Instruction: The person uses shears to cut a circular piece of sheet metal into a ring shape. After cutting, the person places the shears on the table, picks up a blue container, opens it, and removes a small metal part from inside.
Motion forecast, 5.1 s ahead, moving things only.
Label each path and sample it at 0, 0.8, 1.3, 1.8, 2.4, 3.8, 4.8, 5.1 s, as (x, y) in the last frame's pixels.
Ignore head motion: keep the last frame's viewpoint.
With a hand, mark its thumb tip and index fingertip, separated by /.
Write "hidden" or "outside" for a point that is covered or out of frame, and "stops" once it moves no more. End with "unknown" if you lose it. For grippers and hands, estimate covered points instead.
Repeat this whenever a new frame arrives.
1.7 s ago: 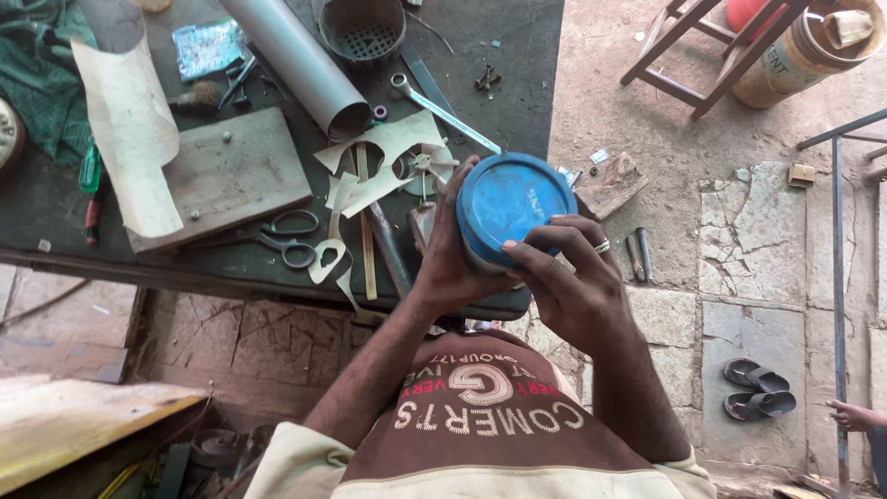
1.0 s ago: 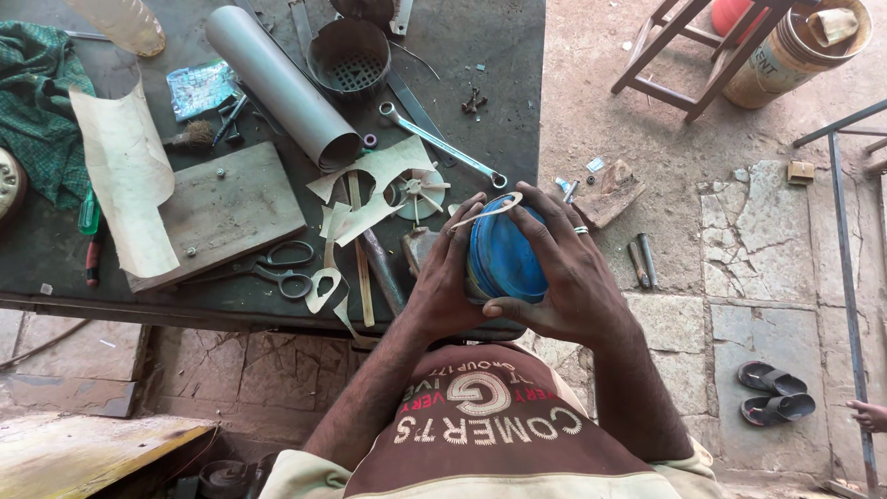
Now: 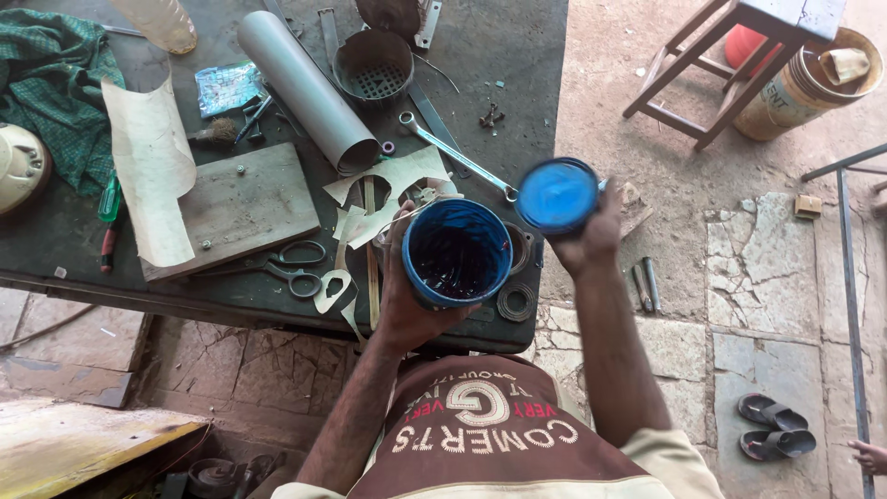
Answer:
blue plastic container: (456, 254) (461, 246) (503, 242) (625, 222) (632, 226) (662, 231) (608, 205) (521, 210)
round blue lid: (557, 195) (493, 143) stops
thin cut-out ring gasket: (396, 223) (414, 207) (429, 211) hidden hidden (527, 110) (455, 165) (426, 187)
silver ring wrench: (459, 157) (459, 157) (459, 157) (459, 157) (459, 157) (508, 144) hidden hidden
pale sheet offcut with cut-out holes: (392, 183) (392, 183) (392, 183) (392, 183) (392, 202) (382, 182) stops
left hand: (479, 302)/(409, 214) (487, 296)/(407, 212) (500, 303)/(413, 214) (450, 229)/(373, 180) (479, 233)/(458, 143) (492, 144)/(530, 113) (470, 136)/(462, 130) (438, 218)/(419, 163)
right hand: (619, 180)/(568, 168) (508, 303)/(502, 219) (491, 305)/(552, 195) (591, 271)/(660, 209) (602, 271)/(672, 217) (629, 268)/(702, 230) (568, 245)/(638, 196) (500, 254)/(566, 186)

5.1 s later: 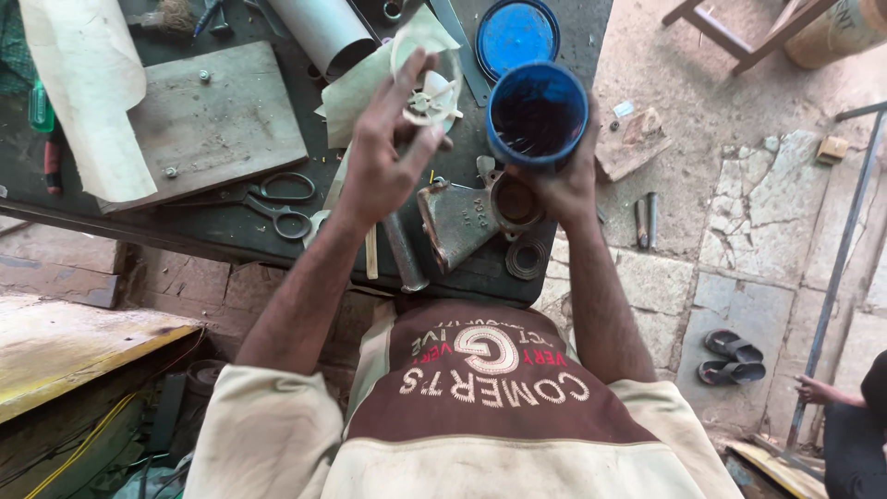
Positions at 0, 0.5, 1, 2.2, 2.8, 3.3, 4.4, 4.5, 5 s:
blue plastic container: (538, 116) (517, 102) (521, 124) (520, 108) (506, 109) (530, 132) (526, 121) (524, 118) (528, 61)
thin cut-out ring gasket: (425, 76) (461, 53) (515, 50) (479, 31) (453, 21) (481, 35) (510, 40) (508, 38) outside
left hand: (437, 121)/(418, 39) (509, 164)/(484, 31) (507, 176)/(543, 65) (512, 164)/(532, 68) (505, 189)/(486, 37) (516, 220)/(528, 64) (519, 192)/(563, 100) (523, 196)/(561, 99) (527, 139)/outside
right hand: (505, 169)/(599, 90) (508, 156)/(597, 76) (559, 181)/(570, 125) (543, 266)/(547, 155) (513, 244)/(540, 163) (551, 270)/(569, 137) (531, 255)/(546, 164) (531, 268)/(538, 174) (645, 290)/(606, 197)

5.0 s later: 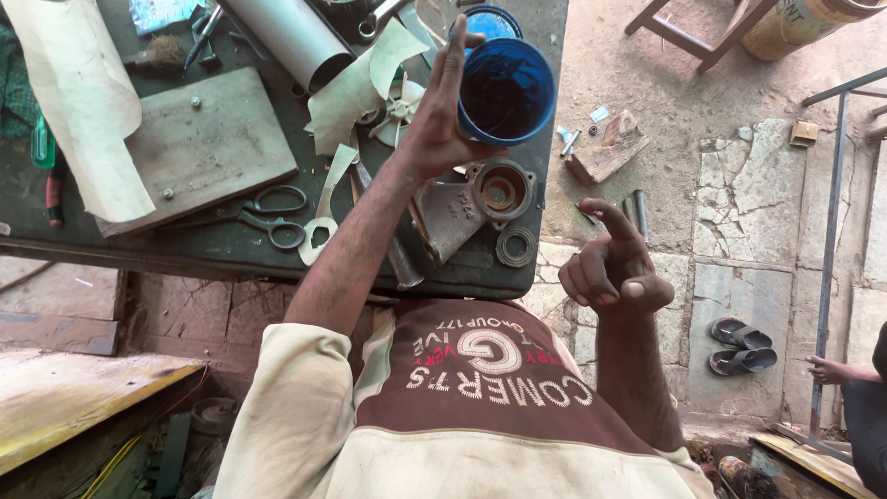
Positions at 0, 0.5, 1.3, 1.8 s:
blue plastic container: (502, 91) (485, 126) stops
thin cut-out ring gasket: (439, 30) (423, 71) (320, 191) (343, 197)
left hand: (510, 161)/(454, 27) (465, 158)/(417, 42) (346, 219)/(317, 181) (362, 232)/(340, 191)
right hand: (633, 288)/(586, 204) (644, 282)/(602, 199) (525, 237)/(496, 191) (521, 224)/(482, 191)

